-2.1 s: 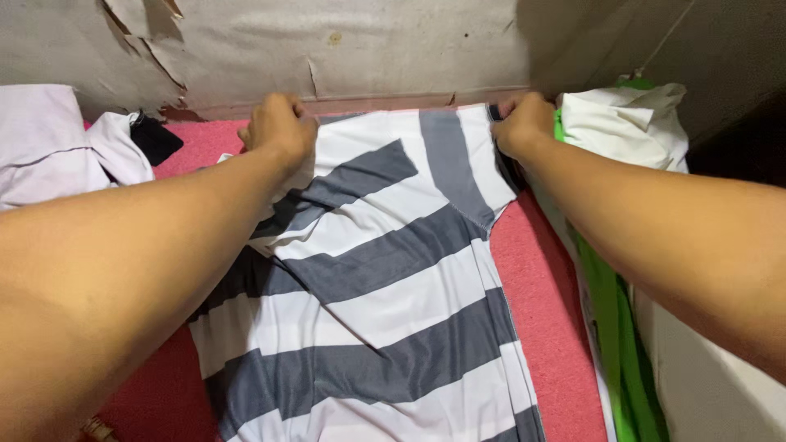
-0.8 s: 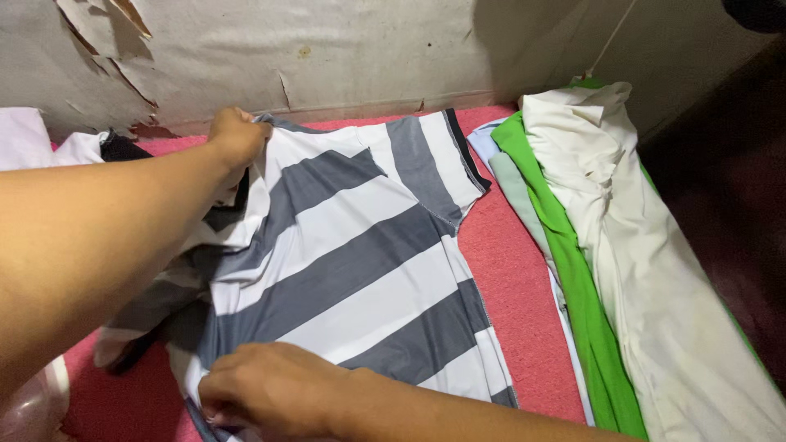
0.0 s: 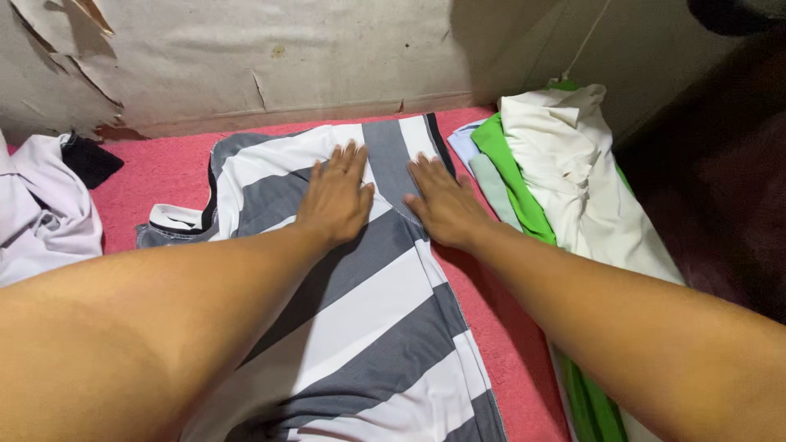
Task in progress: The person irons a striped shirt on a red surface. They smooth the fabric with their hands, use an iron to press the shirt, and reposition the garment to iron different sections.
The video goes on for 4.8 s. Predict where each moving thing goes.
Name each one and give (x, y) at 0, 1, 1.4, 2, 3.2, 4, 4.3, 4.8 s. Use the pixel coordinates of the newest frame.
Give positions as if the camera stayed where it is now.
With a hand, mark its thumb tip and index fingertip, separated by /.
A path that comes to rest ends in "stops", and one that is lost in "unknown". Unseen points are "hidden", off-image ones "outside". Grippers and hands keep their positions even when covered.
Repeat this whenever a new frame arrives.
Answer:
left hand: (367, 184)/(356, 143) (357, 154)/(328, 125) (359, 155)/(329, 124) (344, 185)/(313, 147) (340, 176)/(317, 140) (362, 170)/(325, 130) (347, 198)/(301, 166) (326, 166)/(284, 138)
right hand: (408, 197)/(416, 163) (386, 163)/(396, 129) (388, 176)/(396, 140) (403, 174)/(417, 137) stops

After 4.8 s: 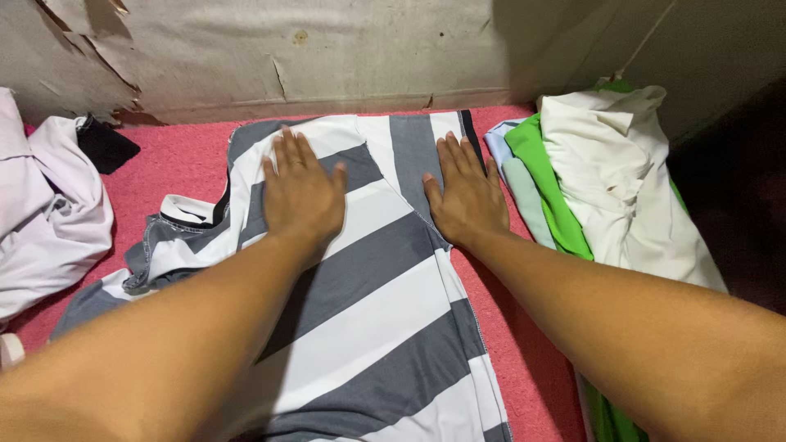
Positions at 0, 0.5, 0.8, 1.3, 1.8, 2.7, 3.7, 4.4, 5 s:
left hand: (341, 169)/(297, 136) (259, 129)/(250, 131) (280, 147)/(267, 150) (269, 151)/(258, 151) (338, 165)/(335, 141) (346, 186)/(309, 149) (334, 241)/(325, 215) (355, 192)/(351, 168) (382, 173)/(348, 132)

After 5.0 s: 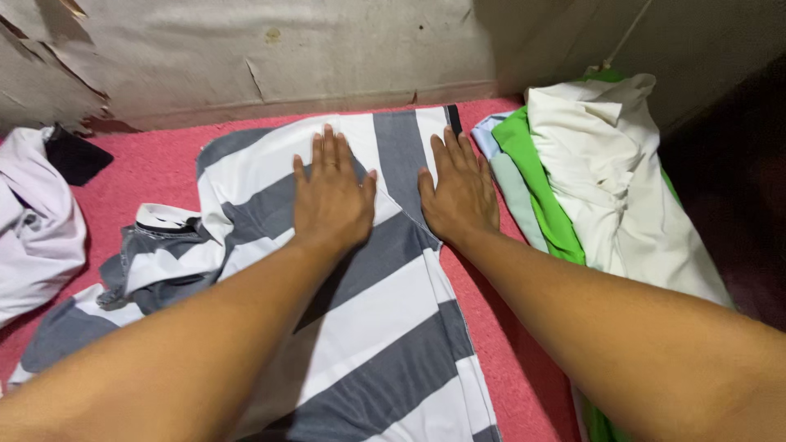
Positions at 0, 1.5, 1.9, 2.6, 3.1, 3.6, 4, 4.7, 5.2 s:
white and pink clothes iron: outside outside outside outside (504, 218) (501, 202) (476, 202) (441, 167) (449, 174)
left hand: (369, 174)/(333, 134) (43, 433)/(36, 403) outside outside (218, 288)/(194, 246) (344, 258)/(315, 206) (345, 253)/(306, 205) (341, 251)/(303, 204) unknown
right hand: (423, 172)/(438, 136) (173, 339)/(169, 277) outside unknown

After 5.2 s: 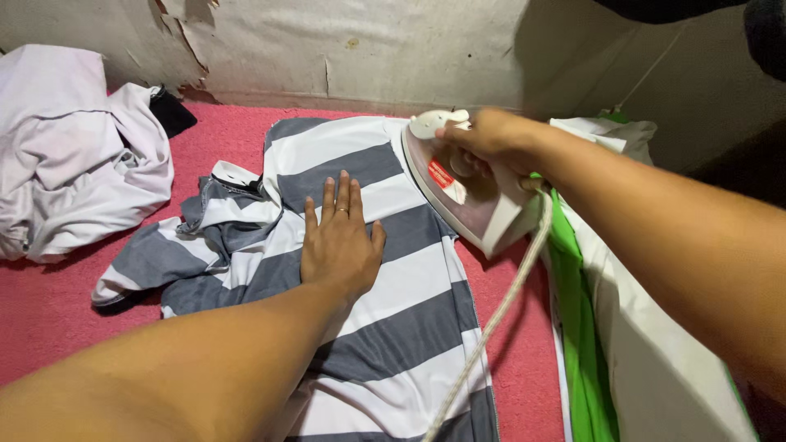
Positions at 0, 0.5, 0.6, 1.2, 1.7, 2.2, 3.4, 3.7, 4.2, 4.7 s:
white and pink clothes iron: (469, 184) (491, 215) (482, 202) (496, 211) (506, 212) (504, 205) (480, 206) (465, 178) (454, 179) (470, 184)
right hand: (439, 135)/(460, 159) (460, 158)/(486, 188) (457, 150)/(480, 177) (482, 153)/(492, 185) (493, 146)/(497, 174) (492, 143)/(495, 168) (455, 157)/(476, 184) (438, 132)/(459, 157) (431, 127)/(448, 152) (454, 127)/(467, 156)

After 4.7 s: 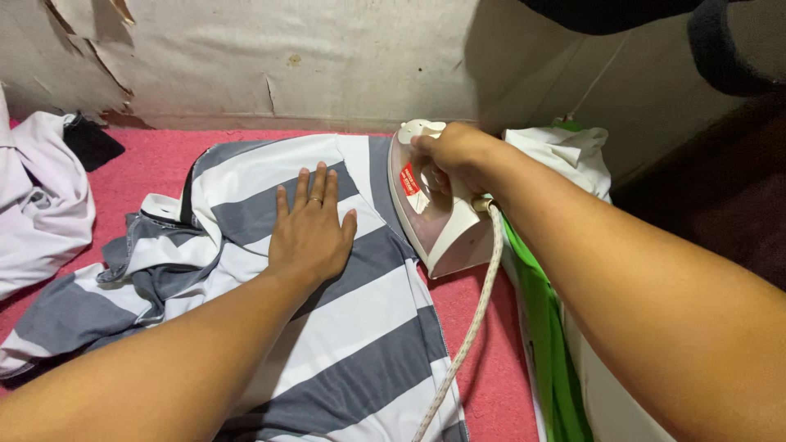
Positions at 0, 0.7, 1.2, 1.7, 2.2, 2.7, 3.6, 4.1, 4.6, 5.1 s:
white and pink clothes iron: (437, 199) (488, 235) (454, 232) (445, 220) (431, 207) (436, 211) (476, 249) (480, 265) (485, 260) (477, 227)
left hand: (351, 212)/(329, 172) (342, 215)/(316, 173) (305, 240)/(275, 196) (311, 244)/(281, 203) (310, 245)/(282, 202) (308, 244)/(279, 201) (325, 274)/(313, 227) (291, 284)/(264, 236) (386, 308)/(377, 255) (292, 241)/(265, 199)
right hand: (417, 143)/(432, 172) (464, 170)/(469, 197) (427, 179)/(451, 209) (411, 172)/(441, 198) (394, 150)/(408, 175) (414, 152)/(422, 176) (456, 192)/(465, 220) (451, 206)/(472, 238) (466, 200)/(481, 233) (453, 167)/(459, 193)

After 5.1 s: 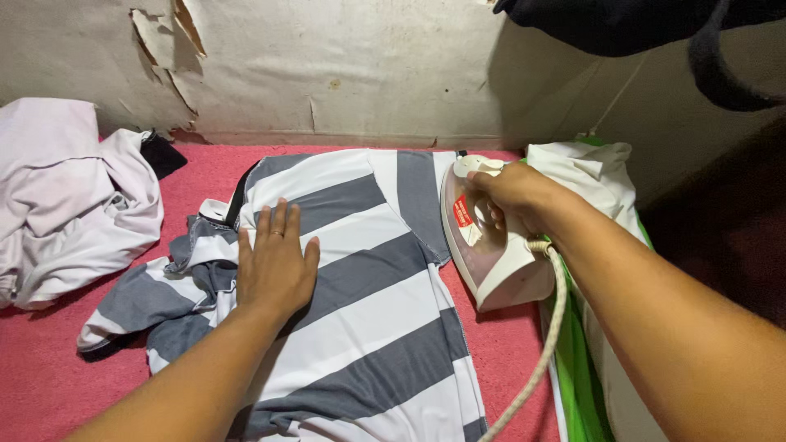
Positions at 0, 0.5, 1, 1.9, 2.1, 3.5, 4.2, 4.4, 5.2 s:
white and pink clothes iron: (491, 231) (446, 211) (427, 199) (495, 229) (493, 240) (526, 328) (158, 313) outside outside
left hand: (318, 242)/(295, 204) (306, 239)/(289, 202) (311, 260)/(292, 222) (310, 262)/(291, 224) (310, 262)/(290, 224) (299, 340)/(283, 286) (76, 417)/(82, 405) outside outside
right hand: (467, 174)/(474, 199) (414, 168)/(436, 192) (399, 150)/(416, 171) (478, 177)/(482, 203) (474, 187)/(481, 211) (499, 263)/(508, 296) (128, 269)/(152, 298) outside outside

